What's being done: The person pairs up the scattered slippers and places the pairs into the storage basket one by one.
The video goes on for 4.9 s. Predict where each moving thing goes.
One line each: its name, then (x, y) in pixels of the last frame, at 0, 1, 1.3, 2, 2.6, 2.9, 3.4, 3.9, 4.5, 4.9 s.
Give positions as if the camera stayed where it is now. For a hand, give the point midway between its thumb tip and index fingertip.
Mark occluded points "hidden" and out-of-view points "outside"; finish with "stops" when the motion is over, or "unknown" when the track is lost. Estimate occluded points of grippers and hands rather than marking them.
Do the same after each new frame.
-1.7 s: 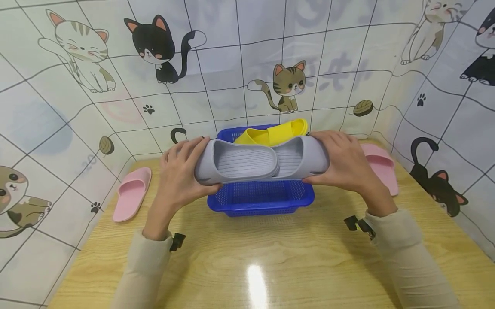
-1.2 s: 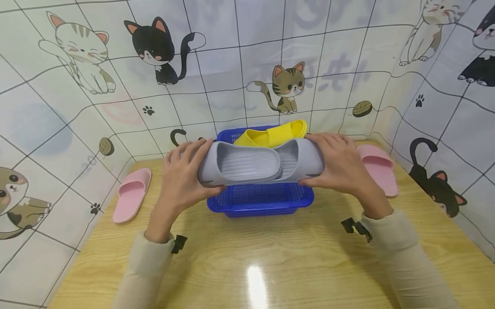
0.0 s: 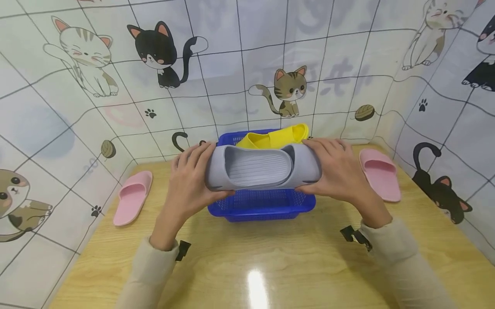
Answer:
grey slipper: (247, 168) (249, 169) (250, 169) (251, 170) (254, 172) (254, 172) (256, 173) stops
grey slipper: (298, 167) (297, 168) (296, 168) (294, 169) (292, 171) (291, 171) (287, 173) (284, 172) stops
left hand: (227, 170) (231, 171) (232, 171) (233, 172) (235, 174) (236, 174) (240, 175) (243, 175) (245, 176) (247, 176)
right hand: (304, 167) (302, 168) (301, 168) (299, 169) (295, 172) (295, 172) (290, 174) (286, 174) stops

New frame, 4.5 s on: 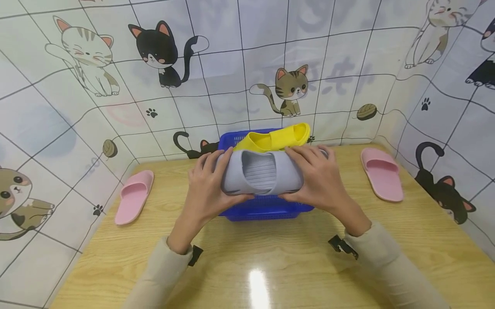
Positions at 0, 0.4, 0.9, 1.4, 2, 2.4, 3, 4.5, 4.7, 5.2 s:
grey slipper: (256, 173) (257, 175) (255, 175) (255, 174) (254, 173) (254, 173) (253, 163) (264, 152) (263, 154) (261, 160)
grey slipper: (284, 173) (282, 174) (281, 175) (282, 174) (281, 173) (282, 173) (289, 165) (295, 149) (293, 150) (286, 155)
left hand: (246, 175) (248, 176) (246, 176) (246, 176) (244, 175) (245, 175) (234, 168) (228, 185) stops
right hand: (285, 173) (284, 175) (282, 177) (283, 179) (284, 176) (284, 177) (294, 168) (302, 147) (299, 148) (293, 152)

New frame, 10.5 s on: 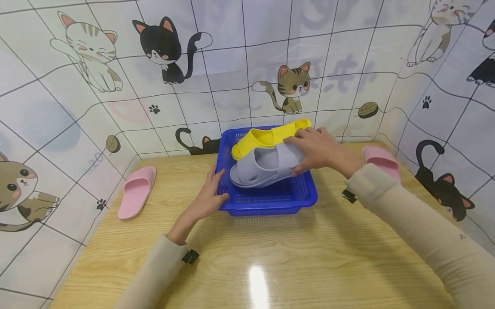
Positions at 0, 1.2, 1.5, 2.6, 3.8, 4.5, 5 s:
pink slipper: (137, 192) (137, 192) (137, 192) (137, 192) (143, 197) (155, 195) (156, 194)
pink slipper: (384, 164) (384, 164) (384, 164) (384, 164) (374, 179) (366, 177) (365, 180)
left hand: (229, 181) (229, 181) (229, 181) (231, 178) (153, 174) (153, 184) (150, 192)
right hand: (292, 158) (299, 142) (313, 129) (367, 146) (373, 162) (378, 172) (379, 179)

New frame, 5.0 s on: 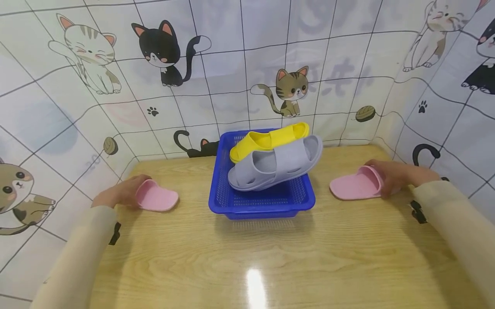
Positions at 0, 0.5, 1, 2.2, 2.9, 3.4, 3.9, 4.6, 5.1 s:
pink slipper: (153, 197) (160, 182) (176, 170) (216, 162) (237, 163) (247, 164) (259, 165) (255, 165) (260, 163)
pink slipper: (361, 185) (363, 174) (365, 164) (346, 153) (316, 157) (307, 161) (304, 162) (285, 166) (286, 164)
left hand: (148, 195) (156, 184) (172, 173) (205, 163) (223, 164) (233, 166) (247, 166) (260, 165) (269, 164)
right hand: (376, 182) (378, 172) (380, 162) (361, 152) (331, 153) (317, 157) (303, 162) (285, 167) (283, 166)

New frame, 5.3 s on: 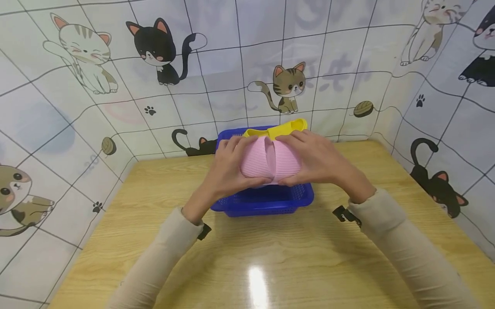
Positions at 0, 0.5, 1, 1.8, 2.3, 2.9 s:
pink slipper: (258, 160) (257, 163) (255, 170) (250, 188) stops
pink slipper: (283, 160) (285, 160) (284, 167) (276, 183) stops
left hand: (266, 160) (256, 154) (225, 167) (224, 174) stops
right hand: (281, 162) (284, 162) (284, 167) (278, 178) (274, 181) (295, 162)

